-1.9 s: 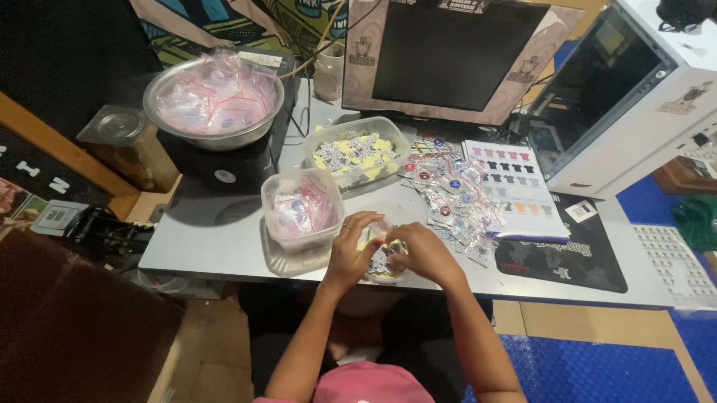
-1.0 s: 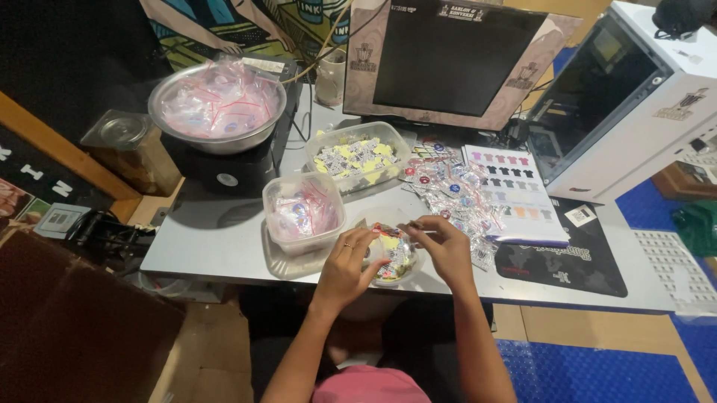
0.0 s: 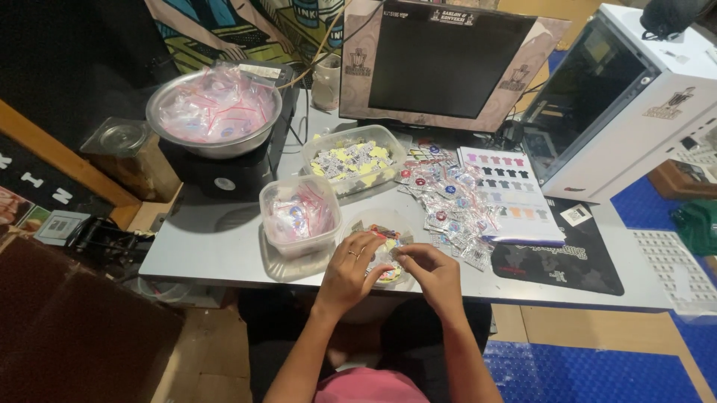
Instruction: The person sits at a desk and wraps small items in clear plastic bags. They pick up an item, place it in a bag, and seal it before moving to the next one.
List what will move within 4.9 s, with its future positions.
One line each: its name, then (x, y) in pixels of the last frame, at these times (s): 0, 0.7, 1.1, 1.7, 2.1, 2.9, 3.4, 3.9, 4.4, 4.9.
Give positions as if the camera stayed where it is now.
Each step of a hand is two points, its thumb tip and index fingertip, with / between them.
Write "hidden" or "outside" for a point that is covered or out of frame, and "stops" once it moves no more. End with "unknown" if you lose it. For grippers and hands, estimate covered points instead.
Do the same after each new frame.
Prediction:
small clear zip bags with buttons: (382, 262) (388, 263) (393, 267) (395, 273) (385, 265) (385, 273) (376, 272) (350, 265) (351, 264) (357, 266)
left hand: (393, 266)/(385, 239) (398, 269)/(394, 244) (404, 277)/(399, 249) (405, 280)/(399, 253) (376, 264)/(369, 239) (394, 285)/(393, 257) (386, 279)/(384, 252) (357, 271)/(357, 246) (367, 273)/(355, 242) (375, 277)/(363, 245)
right hand: (395, 257)/(399, 248) (394, 262)/(396, 254) (398, 261)/(408, 248) (398, 268)/(397, 248) (395, 267)/(402, 241) (393, 275)/(389, 248) (385, 271)/(378, 248) (378, 272)/(379, 261) (374, 274)/(375, 253) (390, 248)/(381, 237)

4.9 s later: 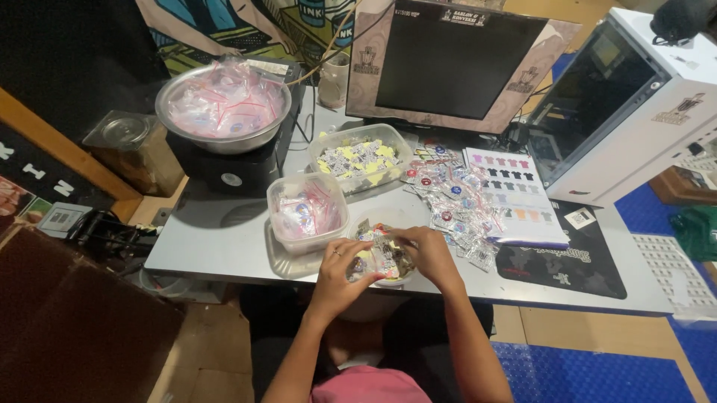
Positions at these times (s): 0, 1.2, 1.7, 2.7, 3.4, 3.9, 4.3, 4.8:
small clear zip bags with buttons: (365, 264) (390, 269) (387, 264) (389, 271) stops
left hand: (383, 275)/(372, 243) (399, 279)/(397, 252) (390, 266)/(381, 231) (384, 269)/(374, 237) (381, 267)/(376, 245) (382, 264)/(383, 260) stops
right hand: (398, 247)/(388, 236) (396, 268)/(401, 266) (402, 265)/(414, 255) (401, 278)/(412, 256) (399, 278)/(404, 255) stops

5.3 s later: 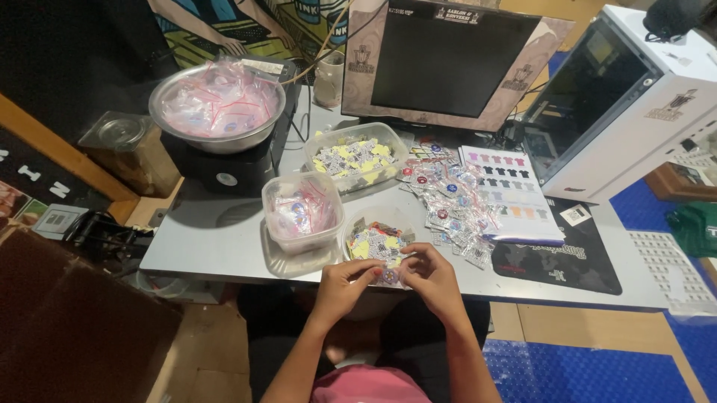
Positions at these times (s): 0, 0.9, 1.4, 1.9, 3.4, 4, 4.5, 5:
small clear zip bags with buttons: (389, 275) (388, 279) (389, 278) (385, 265) (346, 268) (356, 265) (366, 265) (373, 266)
small gray sticker: hidden hidden hidden hidden hidden (392, 239) (397, 246) (389, 260)
left hand: (381, 268)/(384, 262) (381, 271)/(379, 268) (381, 273)/(380, 264) (384, 271)/(371, 238) (364, 274)/(353, 252) (375, 269)/(365, 246) (382, 271)/(374, 250) (385, 273)/(378, 249)
right hand: (399, 276)/(403, 250) (397, 278)/(395, 250) (400, 277)/(398, 250) (395, 271)/(397, 245) (383, 250)/(386, 250) (395, 247)/(397, 238) (405, 254)/(407, 243) (394, 262)/(396, 255)

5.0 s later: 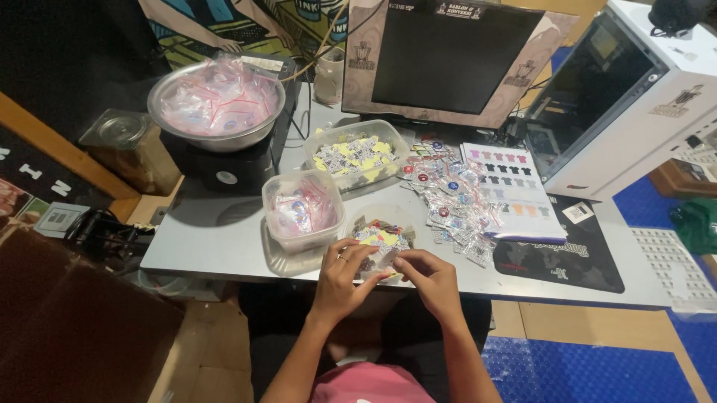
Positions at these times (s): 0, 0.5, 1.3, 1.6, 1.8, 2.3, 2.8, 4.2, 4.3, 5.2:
left hand: (386, 273)/(379, 248) (388, 280)/(385, 256) (392, 287)/(384, 249) (363, 265)/(359, 238) (363, 265)/(356, 236) (368, 268)/(361, 241) (375, 275)/(367, 248) (363, 264)/(361, 258) (361, 264)/(359, 256) (385, 281)/(382, 256)
right hand: (395, 262)/(396, 254) (392, 270)/(393, 264) (392, 270)/(404, 252) (393, 272)/(405, 253) (392, 272)/(404, 254) (387, 274)/(393, 261) (389, 274)/(388, 264) (382, 276)/(378, 266) (384, 273)/(380, 264) (383, 268)/(377, 259)

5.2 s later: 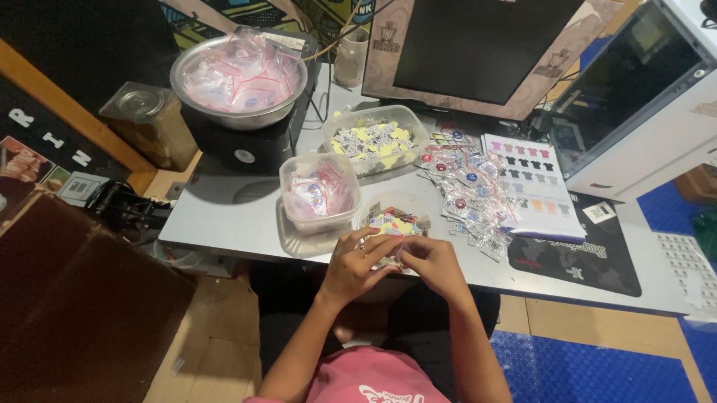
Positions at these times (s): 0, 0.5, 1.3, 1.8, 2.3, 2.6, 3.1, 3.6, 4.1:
small clear zip bags with buttons: (391, 259) (356, 252) (369, 253) (387, 248) (394, 251) (396, 253) (397, 258) stops
small gray sticker: hidden hidden (388, 223) (416, 231) (407, 245) hidden hidden hidden hidden
left hand: (400, 267)/(399, 242) (372, 260)/(364, 237) (383, 263)/(373, 236) (400, 257)/(394, 232) (405, 259)/(400, 235) (406, 262)/(402, 240) (407, 267)/(404, 242) (383, 249)/(377, 223) (389, 253)/(382, 227)
right hand: (398, 254)/(393, 245) (397, 235)/(395, 226) (388, 227)/(391, 220) (420, 232)/(421, 224) (408, 249)/(412, 239) (407, 253)/(414, 242) (404, 257)/(418, 235) (405, 261)/(419, 238) (407, 267)/(416, 238)

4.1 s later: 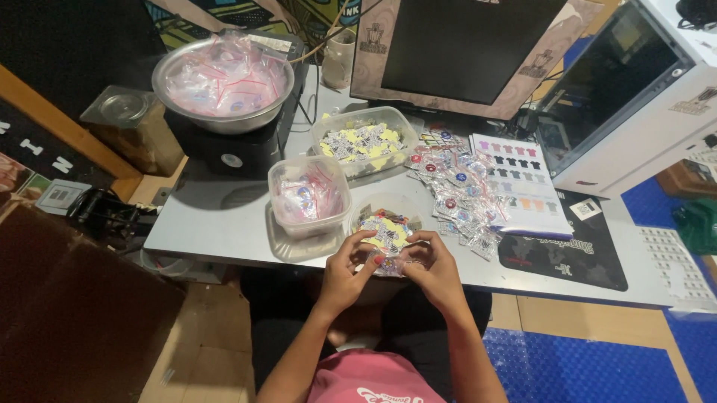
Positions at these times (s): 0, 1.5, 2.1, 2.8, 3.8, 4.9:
small clear zip bags with buttons: (388, 265) (389, 264) (393, 265) (394, 271) (358, 257) (371, 252)
left hand: (380, 257)/(373, 231) (382, 258)/(376, 236) (388, 268)/(383, 254) (387, 273)/(383, 263) (374, 266)/(362, 242) (384, 258)/(375, 235)
right hand: (399, 270)/(407, 241) (398, 266)/(408, 243) (403, 269)/(411, 246) (402, 277)/(404, 248) (394, 237)/(393, 225) (408, 236)/(410, 229)

